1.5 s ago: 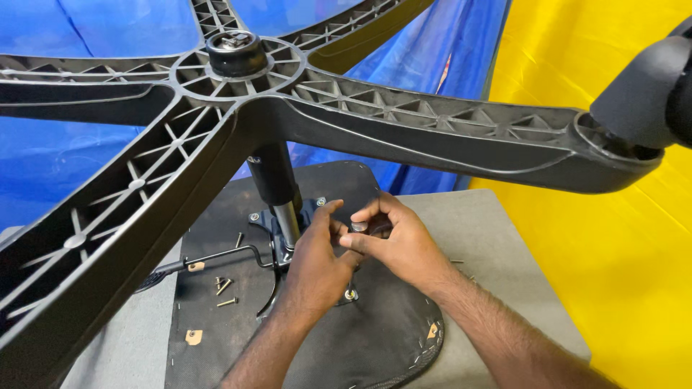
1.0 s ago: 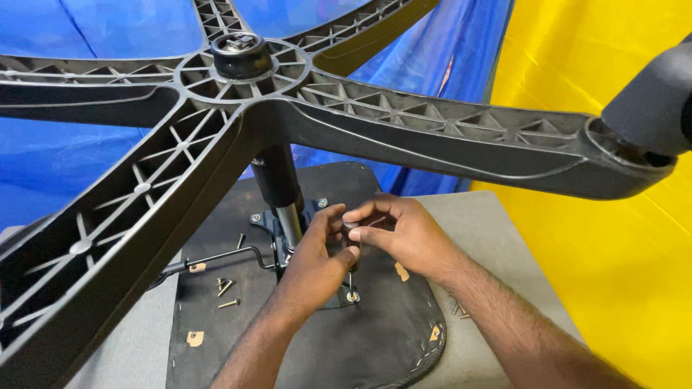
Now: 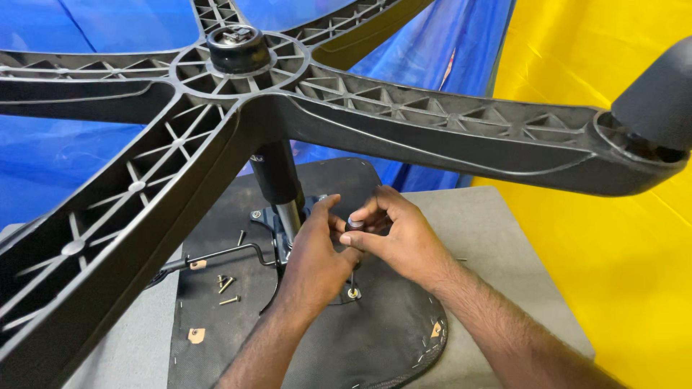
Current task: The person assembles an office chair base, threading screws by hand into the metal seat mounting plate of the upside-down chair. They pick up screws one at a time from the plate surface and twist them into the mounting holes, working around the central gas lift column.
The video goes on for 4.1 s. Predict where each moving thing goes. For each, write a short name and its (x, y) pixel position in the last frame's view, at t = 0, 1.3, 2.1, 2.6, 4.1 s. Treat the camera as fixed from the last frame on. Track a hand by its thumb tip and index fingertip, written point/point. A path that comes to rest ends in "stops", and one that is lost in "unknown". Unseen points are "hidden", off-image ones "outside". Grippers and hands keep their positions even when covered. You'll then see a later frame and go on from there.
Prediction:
right hand: (345, 239)/(357, 224) (364, 234)/(344, 222) (367, 234)/(348, 219) (351, 241)/(363, 221) (349, 244)/(358, 220)

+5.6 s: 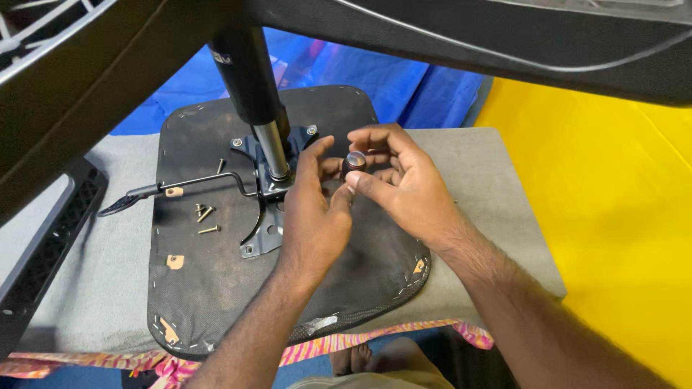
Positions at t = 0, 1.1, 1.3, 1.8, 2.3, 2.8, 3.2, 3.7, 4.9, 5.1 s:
dark-handled screwdriver: (353, 173) (344, 185) (346, 183) (341, 182) (343, 187) (343, 184) (337, 185) (342, 185) (350, 179) (346, 181)
right hand: (353, 180)/(352, 140) (348, 174)/(340, 158) (338, 177)/(355, 167) (345, 173)/(335, 159) (350, 175)/(338, 163) (331, 182)/(345, 163) (348, 174)/(323, 158) (339, 181)/(354, 166) (363, 167)/(347, 152) (353, 168)/(347, 155)

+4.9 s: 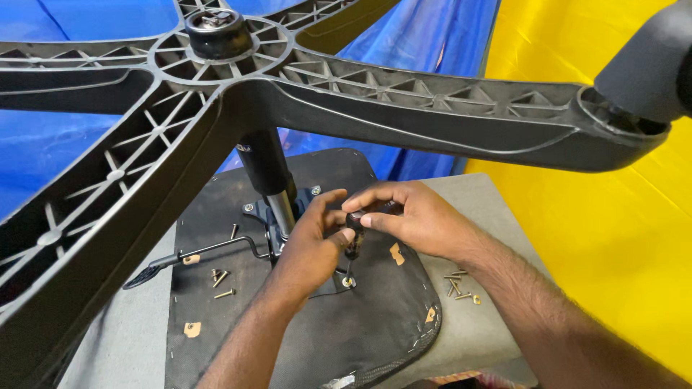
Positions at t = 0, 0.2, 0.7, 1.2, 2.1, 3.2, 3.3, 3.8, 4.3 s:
left hand: (350, 234)/(343, 195) (350, 238)/(344, 198) (353, 239)/(336, 193) (368, 245)/(344, 193) (365, 248)/(342, 196) (353, 240)/(342, 195) (350, 237)/(342, 196) (361, 245)/(343, 195) (360, 242)/(342, 195)
right hand: (365, 224)/(349, 210) (356, 225)/(350, 213) (355, 230)/(345, 214) (349, 226)/(365, 214) (345, 234)/(352, 218) (358, 230)/(355, 215) (360, 231)/(352, 213) (351, 236)/(364, 224) (357, 226)/(356, 214)

